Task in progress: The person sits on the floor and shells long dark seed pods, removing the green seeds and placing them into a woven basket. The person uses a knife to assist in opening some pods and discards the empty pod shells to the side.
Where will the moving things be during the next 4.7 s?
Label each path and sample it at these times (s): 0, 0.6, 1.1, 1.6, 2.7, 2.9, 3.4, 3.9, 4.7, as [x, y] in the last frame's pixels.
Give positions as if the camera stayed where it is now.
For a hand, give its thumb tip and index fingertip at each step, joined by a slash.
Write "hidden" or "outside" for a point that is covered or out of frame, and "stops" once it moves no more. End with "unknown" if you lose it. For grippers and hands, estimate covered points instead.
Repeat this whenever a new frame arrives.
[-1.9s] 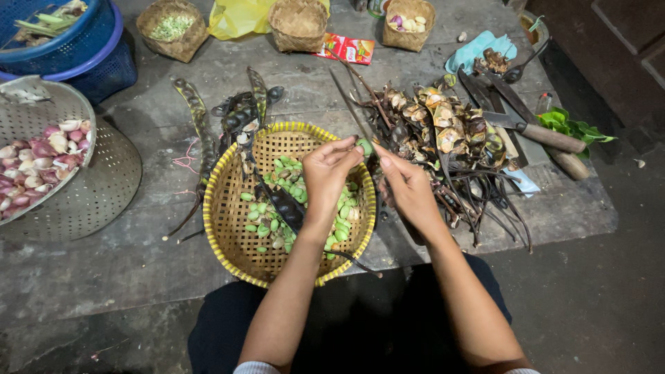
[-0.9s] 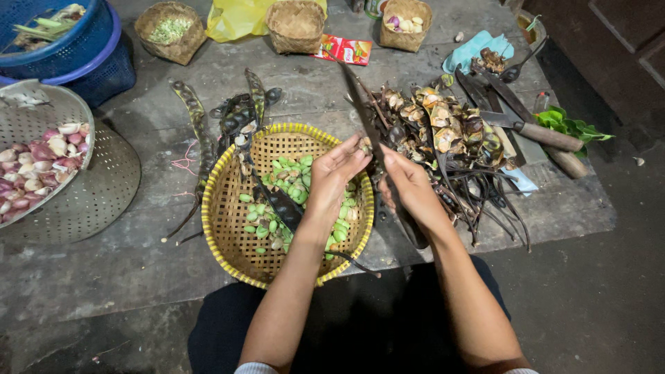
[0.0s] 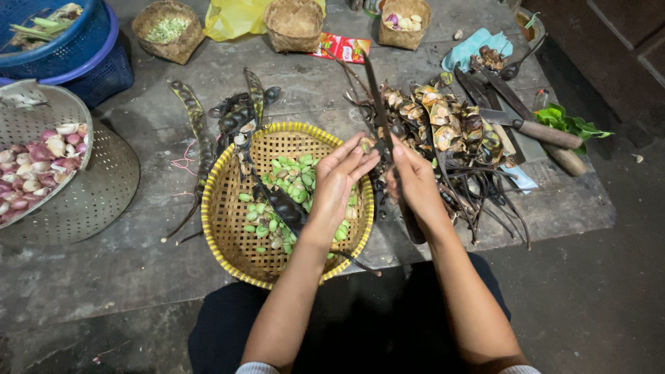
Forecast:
long knife with wooden handle: [390, 148] [382, 150] [386, 148] [368, 149] [322, 169] stops
long dark partly shelled pod: [261, 185] [261, 185] [261, 185] [261, 185] [301, 187] [304, 182] [295, 185] [302, 183] [274, 179]
left hand: [359, 150]/[364, 134] [363, 155]/[360, 143] [361, 160]/[358, 146] [308, 175]/[303, 155] [289, 181]/[287, 174] [292, 182]/[298, 175] [288, 189]/[289, 171] [307, 202]/[301, 177] [277, 190]/[264, 176]
right hand: [396, 150]/[385, 133] [385, 162]/[388, 136] [391, 152]/[390, 141] [374, 159]/[382, 145] [308, 179]/[301, 166] [308, 183]/[303, 168] [302, 198]/[299, 175] [314, 183]/[306, 176] [335, 163]/[329, 151]

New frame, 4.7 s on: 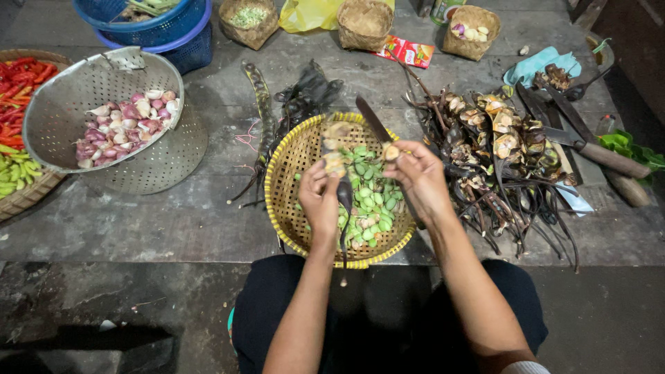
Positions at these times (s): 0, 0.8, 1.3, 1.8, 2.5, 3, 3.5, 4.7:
long dark partly shelled pod: [335, 164] [355, 164] stops
green seed: [391, 152] [410, 157] [410, 156] [400, 158] hidden hidden hidden hidden
green seed: hidden hidden hidden hidden hidden hidden [445, 154] [425, 162]
left hand: [335, 175]/[324, 160] [406, 166]/[406, 153] [399, 154]/[403, 145] [393, 156]/[396, 150] [371, 159]/[371, 148] [389, 157]/[391, 149] [445, 165]/[443, 142] [421, 163]/[417, 150]
right hand: [396, 157]/[391, 145] [416, 162]/[417, 153] [426, 154]/[417, 141] [408, 164]/[404, 162] [430, 152]/[426, 150] [469, 148]/[467, 138] [454, 154]/[456, 150] [437, 168]/[432, 166]

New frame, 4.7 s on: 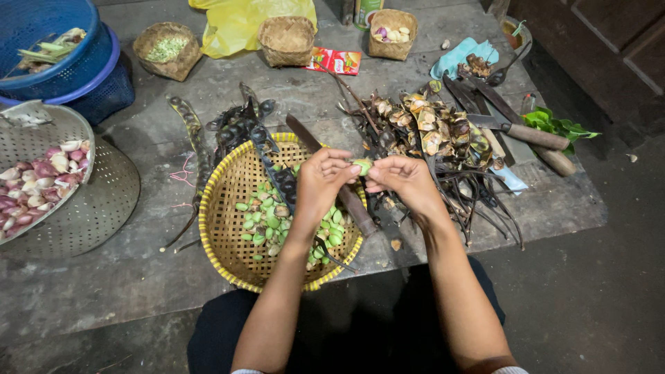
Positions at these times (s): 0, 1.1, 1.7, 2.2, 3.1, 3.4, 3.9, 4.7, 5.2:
long dark partly shelled pod: [281, 183] [281, 183] [281, 183] [281, 183] [281, 183] [281, 183] [277, 185] [279, 172] [285, 159]
left hand: [357, 169]/[351, 156] [364, 167]/[363, 162] [367, 172]/[370, 163] [350, 158]/[353, 147] [284, 159]/[284, 147] [247, 194]/[246, 189] [313, 195]/[279, 174] [299, 174]/[295, 162] [319, 196]/[310, 173]
right hand: [375, 171]/[370, 169] [383, 170]/[375, 161] [375, 176]/[375, 160] [405, 155]/[395, 152] [391, 157]/[396, 152] [391, 160]/[395, 155] [372, 163]/[379, 163] [313, 195]/[318, 174] [316, 187]/[315, 166]

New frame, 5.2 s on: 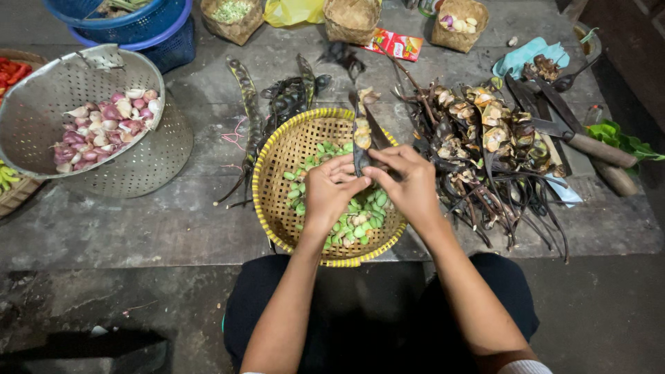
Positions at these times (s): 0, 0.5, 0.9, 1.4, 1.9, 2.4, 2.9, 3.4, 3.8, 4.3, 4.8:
long dark partly shelled pod: [362, 133] [364, 135] [362, 134] [363, 138] [331, 131] [326, 137] [323, 138] [329, 139] [319, 138] [376, 122] [510, 117]
left hand: [367, 180]/[360, 156] [365, 175]/[360, 156] [365, 177]/[361, 158] [363, 181]/[357, 161] [355, 170]/[342, 152] [341, 161]/[340, 171] [341, 159]/[345, 170] [349, 161]/[349, 162] [337, 159]/[337, 161] [371, 146]/[379, 138] [400, 156]/[401, 137]
right hand: [369, 170]/[372, 149] [378, 151]/[376, 143] [376, 153]/[373, 142] [381, 162]/[377, 153] [379, 168]/[376, 157] [347, 181]/[351, 166] [344, 181]/[349, 162] [363, 175]/[360, 154] [375, 166]/[368, 155] [381, 169]/[394, 128] [498, 142]/[511, 117]

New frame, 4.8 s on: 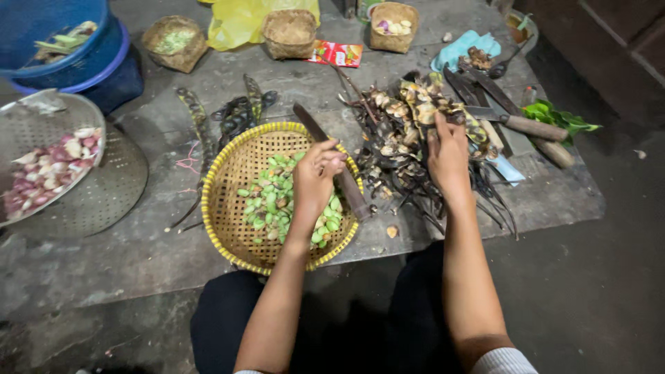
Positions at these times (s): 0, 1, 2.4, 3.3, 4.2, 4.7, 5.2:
long knife with wooden handle: [335, 160] [364, 149] [363, 178] [367, 175] [369, 161] [179, 175] [161, 196]
left hand: [340, 158]/[338, 140] [304, 187]/[303, 175] [283, 185]/[281, 173] [347, 188]/[345, 172] [363, 152]/[359, 121] [182, 213]/[189, 201] [166, 227]/[151, 218]
right hand: [432, 133]/[438, 108] [378, 177]/[369, 150] [370, 141]/[366, 133] [366, 214]/[381, 181] [379, 181]/[385, 164] [200, 221]/[209, 190] [165, 243]/[159, 215]

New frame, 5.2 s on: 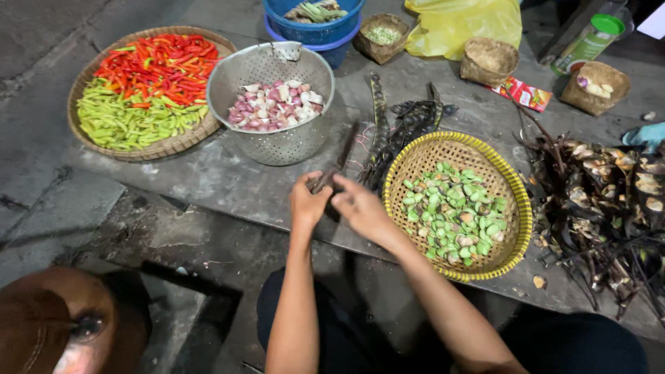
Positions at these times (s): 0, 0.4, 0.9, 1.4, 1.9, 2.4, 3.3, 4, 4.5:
twisted dark seed pod: hidden [393, 138] [395, 144] [392, 147] [387, 130] [392, 120] [369, 118] [408, 129] [462, 167]
left hand: [327, 187]/[316, 175] [337, 196]/[325, 181] [347, 158]/[346, 144] [380, 178]/[376, 166] [382, 176]/[377, 171] [380, 177]/[380, 158] [356, 118]/[347, 96] [410, 159]/[414, 134] [435, 150]/[453, 153]
right hand: [337, 200]/[338, 176] [392, 151]/[390, 143] [399, 141]/[401, 140] [393, 143]/[400, 132] [405, 112]/[403, 103] [419, 98]/[418, 89] [393, 131]/[389, 121] [421, 98]/[393, 112] [487, 201]/[476, 172]

